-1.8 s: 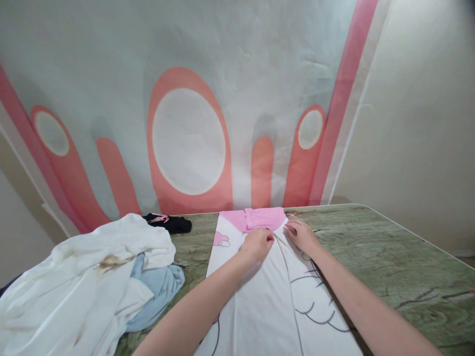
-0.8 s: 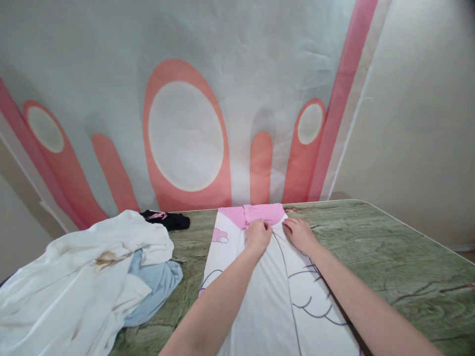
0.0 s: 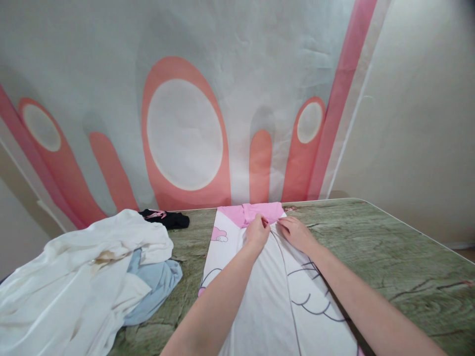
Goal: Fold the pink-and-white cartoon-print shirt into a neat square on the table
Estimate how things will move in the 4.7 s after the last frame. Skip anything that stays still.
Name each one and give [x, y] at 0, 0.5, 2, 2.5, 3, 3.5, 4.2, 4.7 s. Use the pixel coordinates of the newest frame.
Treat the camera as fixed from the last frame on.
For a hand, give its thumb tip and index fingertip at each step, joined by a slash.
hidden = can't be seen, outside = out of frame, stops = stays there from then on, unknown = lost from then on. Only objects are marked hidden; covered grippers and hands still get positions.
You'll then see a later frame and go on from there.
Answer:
left hand: [267, 226]/[266, 222] [272, 230]/[273, 227] [275, 241]/[276, 242] [281, 253]/[283, 253] [281, 256]/[280, 255] [293, 267]/[286, 241] [286, 260]/[278, 248] [269, 226]/[270, 232]
right hand: [282, 227]/[277, 224] [279, 231]/[274, 224] [292, 232]/[300, 238] [297, 239]/[305, 244] [299, 239]/[305, 244] [292, 242]/[286, 230] [291, 247]/[288, 232] [285, 227]/[274, 219]

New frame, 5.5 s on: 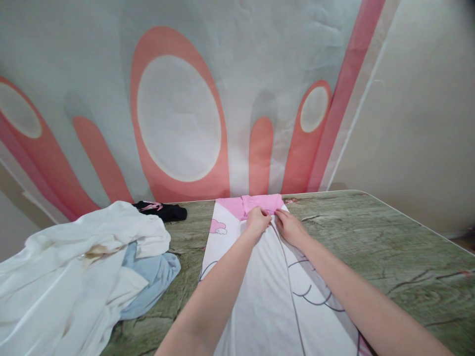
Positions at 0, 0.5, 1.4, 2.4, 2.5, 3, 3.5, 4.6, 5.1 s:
left hand: [268, 218]/[268, 217] [263, 215]/[263, 210] [246, 213]/[244, 205] [269, 223]/[271, 222] [272, 224]/[272, 224] [271, 220]/[272, 222] [272, 221]/[272, 220] [268, 220]/[269, 216] [275, 222]/[278, 216]
right hand: [277, 220]/[274, 212] [275, 222]/[273, 212] [271, 226]/[269, 216] [279, 220]/[274, 213] [279, 221]/[275, 213] [283, 222]/[280, 223] [274, 226]/[280, 223] [281, 226]/[281, 227] [279, 225]/[279, 228]

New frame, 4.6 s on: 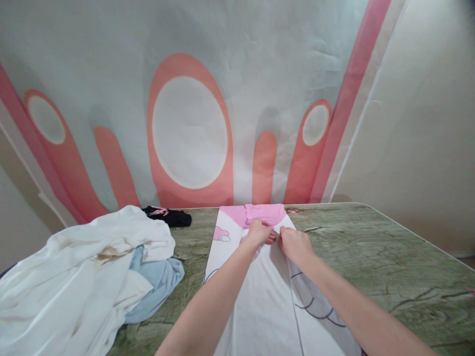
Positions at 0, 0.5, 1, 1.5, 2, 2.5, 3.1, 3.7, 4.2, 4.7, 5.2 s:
left hand: [272, 229]/[272, 226] [279, 232]/[281, 226] [278, 226]/[278, 227] [274, 225]/[276, 227] [283, 211]/[294, 220] [291, 229]/[290, 223] [292, 263]/[274, 227] [317, 313]/[309, 272] [326, 346]/[310, 297] [321, 326]/[304, 282] [314, 316]/[303, 284]
right hand: [284, 236]/[284, 237] [282, 235]/[282, 238] [280, 234]/[284, 235] [282, 236]/[285, 236] [282, 230]/[285, 235] [299, 223]/[295, 223] [295, 228]/[290, 225] [293, 229]/[290, 222] [294, 227]/[290, 223] [299, 228]/[291, 223] [298, 231]/[301, 234]

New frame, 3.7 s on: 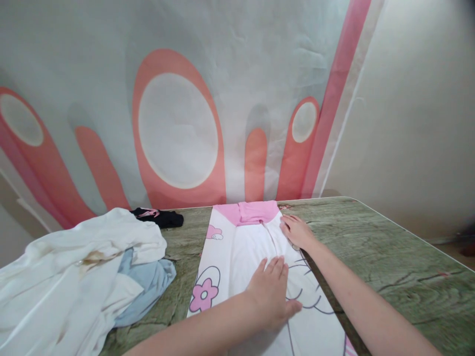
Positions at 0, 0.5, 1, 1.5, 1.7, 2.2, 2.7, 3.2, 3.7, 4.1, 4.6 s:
left hand: [303, 304]/[297, 266] [311, 334]/[297, 289] [305, 315]/[292, 275] [300, 307]/[291, 277] [299, 308]/[291, 277] [282, 283]/[287, 269] [276, 250]/[275, 246] [288, 235]/[294, 234] [286, 232]/[294, 232] [283, 228]/[294, 227] [276, 219]/[280, 214]
right hand: [283, 225]/[280, 219] [284, 223]/[280, 219] [289, 223]/[282, 219] [288, 226]/[291, 229] [289, 231]/[294, 236] [289, 242]/[293, 244] [283, 262]/[285, 266] [290, 258]/[291, 265] [288, 260]/[289, 267] [282, 269]/[287, 273] [282, 275]/[287, 275]

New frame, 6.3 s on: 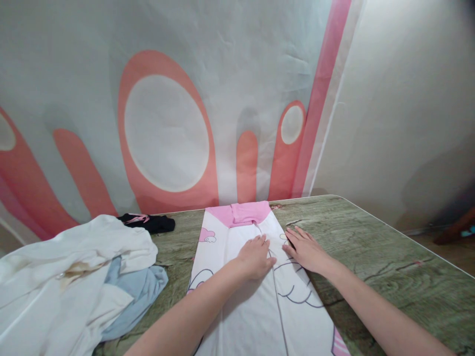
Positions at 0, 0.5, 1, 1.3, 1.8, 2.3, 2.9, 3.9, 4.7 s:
left hand: [276, 260]/[277, 248] [269, 243]/[260, 229] [272, 241]/[270, 238] [277, 231]/[274, 230] [276, 234]/[270, 226] [275, 235]/[265, 219] [268, 237]/[263, 217] [246, 214]/[244, 209] [264, 239]/[269, 229]
right hand: [285, 246]/[285, 233] [281, 248]/[281, 248] [278, 255]/[278, 258] [280, 254]/[280, 257] [278, 247]/[280, 252] [285, 241]/[278, 232] [284, 242]/[278, 234] [279, 248]/[272, 238] [279, 234]/[273, 225]

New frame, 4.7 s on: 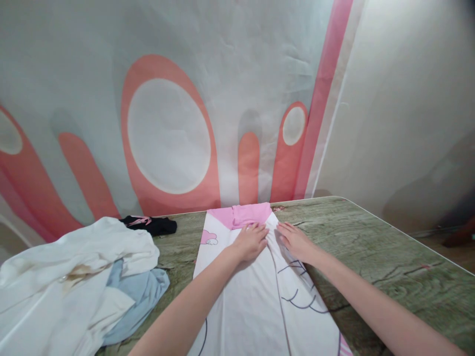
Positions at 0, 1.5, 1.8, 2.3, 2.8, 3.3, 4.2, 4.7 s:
left hand: [266, 242]/[271, 232] [280, 290]/[278, 290] [279, 295]/[280, 290] [288, 308]/[290, 287] [297, 303]/[291, 267] [282, 287]/[275, 260] [229, 256]/[222, 238] [257, 231]/[258, 231]
right hand: [281, 237]/[275, 228] [273, 242]/[267, 233] [274, 244]/[268, 235] [296, 259]/[290, 242] [295, 260]/[288, 243] [287, 266]/[279, 251] [264, 251]/[260, 237] [267, 241]/[269, 244]

